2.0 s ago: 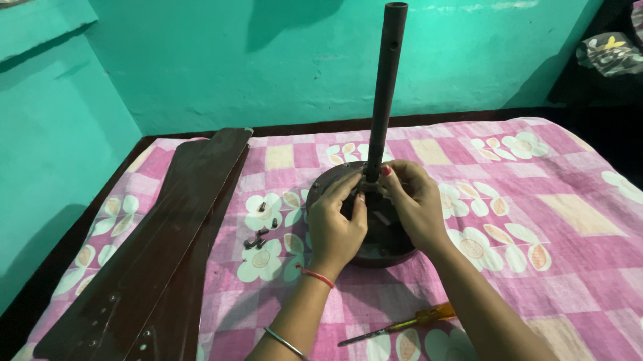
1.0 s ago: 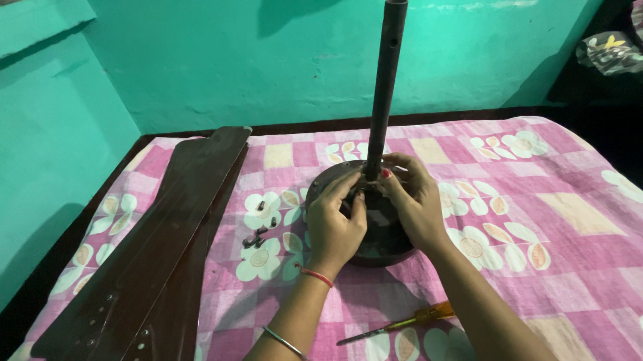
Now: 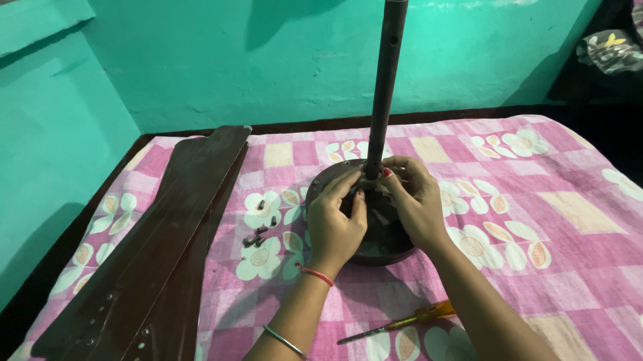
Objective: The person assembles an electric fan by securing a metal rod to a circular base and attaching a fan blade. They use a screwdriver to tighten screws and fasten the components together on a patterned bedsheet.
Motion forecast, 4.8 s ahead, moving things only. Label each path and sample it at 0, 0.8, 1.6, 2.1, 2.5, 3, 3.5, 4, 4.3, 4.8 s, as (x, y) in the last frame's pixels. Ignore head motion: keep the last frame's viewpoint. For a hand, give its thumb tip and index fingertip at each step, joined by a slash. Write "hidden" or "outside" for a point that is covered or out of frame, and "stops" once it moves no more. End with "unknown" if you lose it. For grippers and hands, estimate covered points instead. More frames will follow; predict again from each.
left hand: (361, 191)/(361, 169) (363, 193)/(362, 166) (364, 193)/(362, 166) (363, 193)/(363, 167) (329, 185)/(326, 167) (311, 197)/(312, 182) (312, 215)/(299, 196) (321, 224)/(296, 208) (311, 204)/(300, 186) (313, 219)/(298, 202)
right hand: (386, 173)/(382, 163) (386, 174)/(382, 165) (385, 172)/(383, 163) (386, 172)/(385, 167) (429, 154)/(408, 158) (441, 170)/(405, 175) (420, 185)/(401, 184) (418, 187)/(402, 187) stops

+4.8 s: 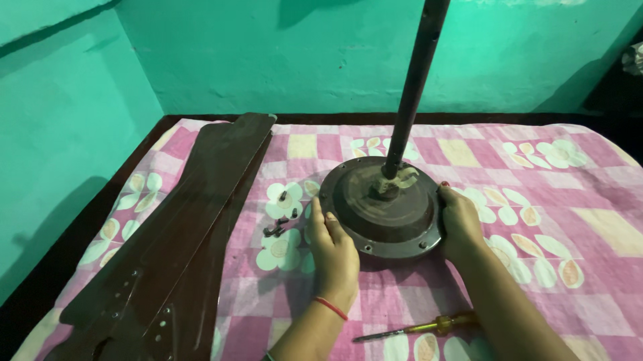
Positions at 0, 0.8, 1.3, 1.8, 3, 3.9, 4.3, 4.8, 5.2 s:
dark brown fan blade: (193, 218) (193, 218) (164, 210) (152, 203) (164, 204) (436, 194) (526, 235) (615, 244) (608, 242)
left hand: (332, 216)/(317, 197) (204, 205)/(181, 196) (220, 214)/(171, 194) (213, 216)/(172, 193) (220, 212)/(173, 191) (423, 229)/(435, 139) (464, 282)/(487, 252) (434, 263)/(448, 244) (420, 267)/(447, 241)
right hand: (443, 188)/(428, 193) (279, 303)/(269, 247) (196, 252)/(201, 204) (188, 224)/(205, 193) (206, 241)/(226, 206) (434, 236)/(441, 212) (495, 256)/(483, 222) (567, 263)/(561, 212) (520, 249)/(511, 216)

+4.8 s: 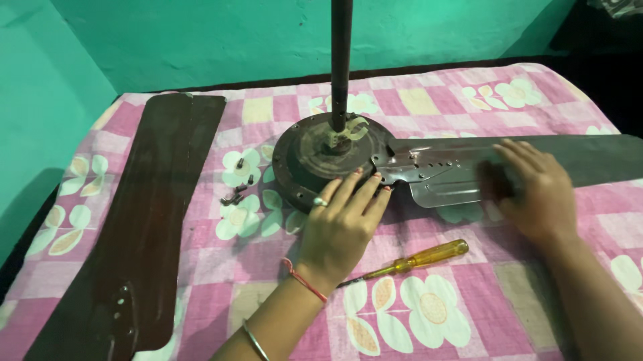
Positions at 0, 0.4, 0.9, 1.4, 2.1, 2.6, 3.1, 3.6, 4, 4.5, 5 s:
dark brown fan blade: (532, 165) (530, 163) (506, 169) (432, 177) stops
left hand: (374, 206)/(386, 186) (364, 212)/(387, 184) (349, 182)/(343, 172) (173, 175)/(158, 168) (181, 175)/(164, 160) (207, 187)/(214, 167) (220, 192)/(220, 171) (218, 189)/(227, 170) (224, 187)/(230, 178) (225, 184)/(226, 164) (228, 188)/(226, 180)
right hand: (503, 192)/(496, 144) (461, 185)/(452, 153) (459, 217)/(437, 168) (212, 206)/(201, 184) (211, 190)/(204, 174) (211, 197)/(217, 186) (236, 203)/(218, 183) (247, 205)/(239, 182) (248, 206)/(241, 194) (231, 167)/(218, 156) (237, 195)/(225, 184)

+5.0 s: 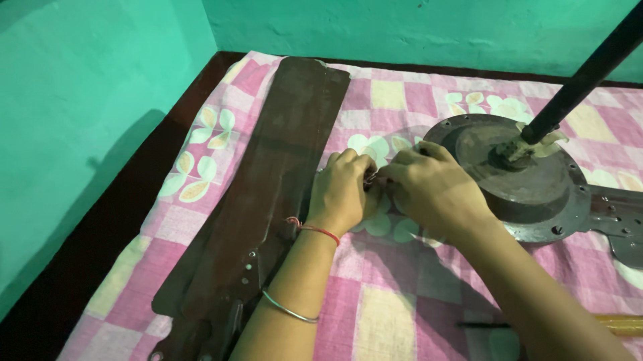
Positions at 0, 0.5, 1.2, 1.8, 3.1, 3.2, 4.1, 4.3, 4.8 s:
dark brown fan blade: (620, 219) (620, 219) (620, 219) (620, 219) outside outside outside outside outside
left hand: (375, 178)/(374, 169) (363, 170)/(361, 165) (367, 170)/(356, 171) (356, 167)/(357, 159) (526, 248)/(528, 231) (534, 285)/(546, 275) outside (617, 209)/outside (617, 209)/(627, 216)
right hand: (393, 190)/(381, 175) (401, 201)/(377, 176) (397, 199)/(393, 179) (393, 198)/(383, 187) (622, 272)/(636, 207) (640, 279)/outside outside outside outside

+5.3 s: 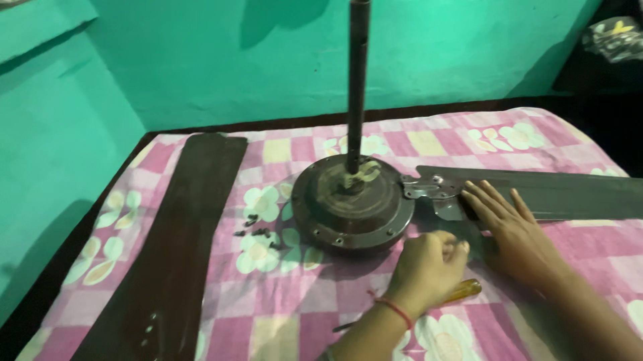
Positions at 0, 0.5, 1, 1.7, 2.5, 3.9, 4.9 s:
yellow-handled screwdriver: (454, 293) (454, 293) (454, 293) (433, 303) (398, 285) (393, 281) (405, 102)
left hand: (470, 241)/(458, 239) (224, 200)/(227, 221) (242, 207)/(241, 228) (432, 317)/(439, 291) (399, 283)/(403, 266) (392, 282)/(394, 264) (435, 86)/(427, 6)
right hand: (483, 241)/(465, 188) (362, 252)/(348, 241) (282, 263)/(276, 257) (412, 178)/(413, 167) (404, 178)/(408, 176) stops

